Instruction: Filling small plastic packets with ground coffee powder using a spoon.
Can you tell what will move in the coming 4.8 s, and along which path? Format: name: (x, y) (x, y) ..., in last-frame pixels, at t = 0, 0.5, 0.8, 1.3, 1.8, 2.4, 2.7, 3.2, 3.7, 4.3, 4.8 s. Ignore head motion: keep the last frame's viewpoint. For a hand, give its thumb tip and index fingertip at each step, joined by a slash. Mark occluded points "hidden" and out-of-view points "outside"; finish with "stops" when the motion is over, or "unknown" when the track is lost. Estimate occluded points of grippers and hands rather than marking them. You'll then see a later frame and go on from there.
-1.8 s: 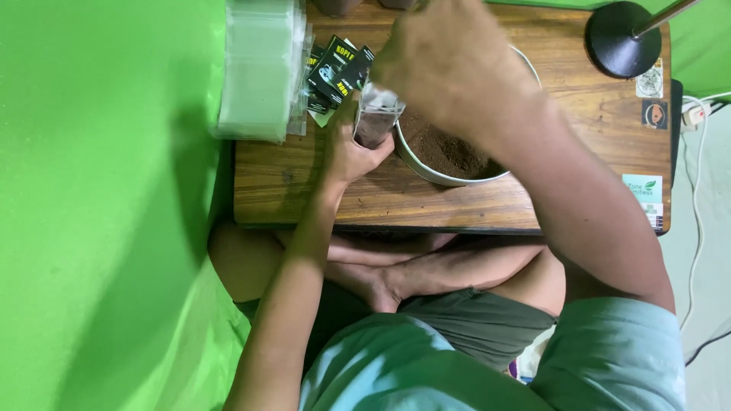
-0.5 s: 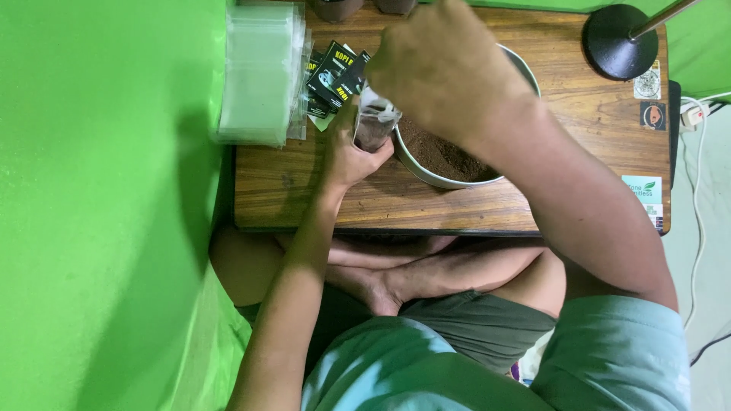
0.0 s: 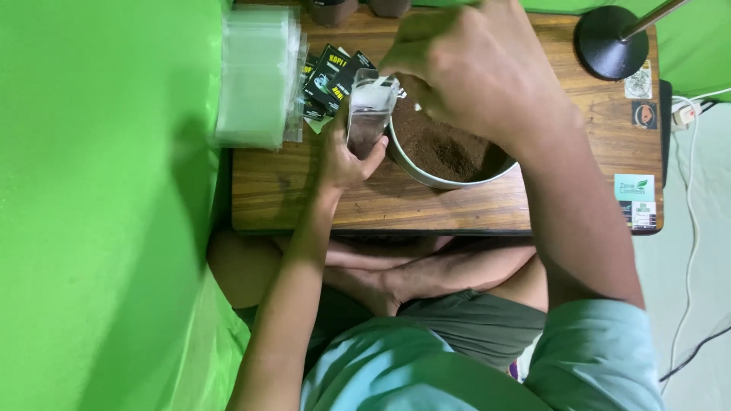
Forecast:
clear plastic coffee pouch: (369, 112) (362, 102) (364, 107) (360, 113) (361, 123) (370, 132) (371, 129) (374, 129) (382, 122) (384, 128) (384, 120)
small white plastic spoon: (378, 83) (387, 79) (383, 92) (368, 105) (367, 116) (371, 132) (372, 120) (474, 95) (445, 123) (451, 118) (454, 121)
left hand: (384, 142)/(375, 93) (390, 130)/(341, 75) (384, 133)/(358, 89) (391, 135)/(354, 87) (385, 134)/(355, 90) (389, 135)/(371, 104) (387, 137)/(366, 100) (389, 144)/(363, 105) (379, 141)/(374, 100) (381, 139)/(373, 107) (374, 137)/(368, 105)
right hand: (406, 66)/(394, 54) (440, 60)/(419, 59) (422, 55)/(398, 57) (379, 79)/(366, 92) (367, 84)/(368, 91) (385, 102)/(379, 107) (398, 90)/(377, 95) (513, 82)/(503, 83) (470, 119)/(462, 115) (474, 114)/(467, 110) (478, 118)/(469, 116)

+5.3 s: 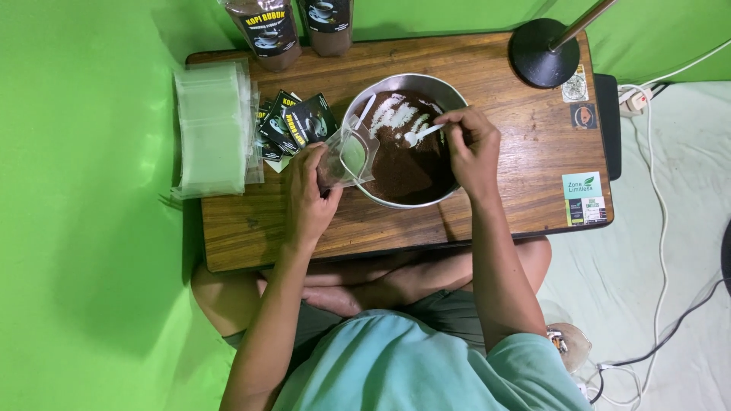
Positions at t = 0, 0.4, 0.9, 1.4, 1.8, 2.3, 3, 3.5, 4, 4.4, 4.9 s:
small white plastic spoon: (425, 132) (416, 125) (388, 135) (422, 123) (406, 151) (422, 127) (391, 132) (410, 143) (417, 139) (387, 139) (414, 129)
right hand: (452, 125)/(437, 124) (457, 111)/(435, 110) (433, 128)/(407, 125) (466, 117)/(448, 113) (429, 148)/(415, 147) (455, 120)/(439, 115) (440, 129)/(416, 124) (436, 137)/(425, 137) (449, 131)/(434, 129) (435, 134)/(413, 128) (456, 124)/(435, 121)

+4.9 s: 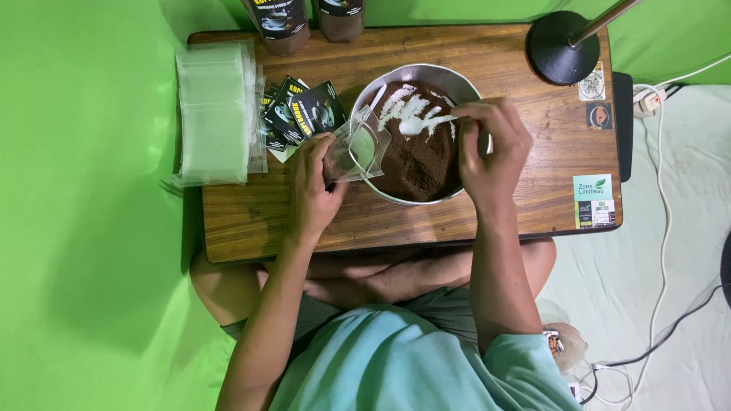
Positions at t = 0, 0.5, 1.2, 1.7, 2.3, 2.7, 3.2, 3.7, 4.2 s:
small white plastic spoon: (428, 122) (424, 142) (399, 126) (413, 152) (413, 122) (389, 131) (409, 151) (424, 124) (400, 124)
right hand: (472, 118)/(451, 114) (453, 132)/(439, 131) (452, 128)/(425, 126) (439, 147)/(428, 150) (453, 117)/(437, 112) (441, 126)/(413, 124) (429, 145)/(423, 147) (462, 115)/(447, 112) (450, 121)/(423, 122)

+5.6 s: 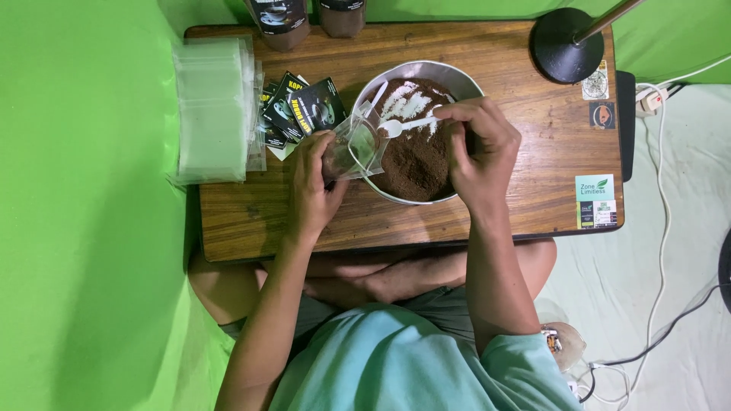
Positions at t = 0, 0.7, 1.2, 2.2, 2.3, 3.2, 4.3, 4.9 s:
small white plastic spoon: (409, 124) (408, 150) (440, 121) (413, 142) (407, 153) (392, 128) (437, 114) (399, 123)
right hand: (457, 118)/(435, 115) (432, 146)/(421, 144) (479, 109)/(462, 105) (447, 137)/(432, 135) (432, 149)/(421, 147) (447, 122)/(423, 120) (478, 106)/(463, 100) (457, 123)/(429, 124)

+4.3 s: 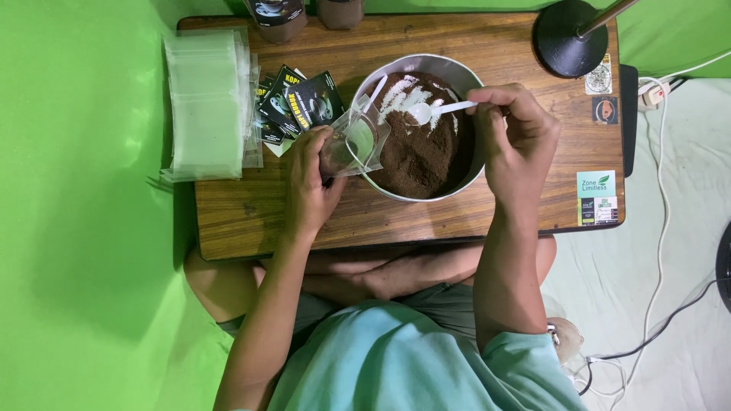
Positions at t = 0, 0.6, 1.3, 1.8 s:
small white plastic spoon: (440, 110) (401, 119) (421, 141) (408, 118)
right hand: (482, 103)/(467, 96) (460, 120)/(432, 120) (459, 131)/(440, 126) (453, 113)/(437, 106)

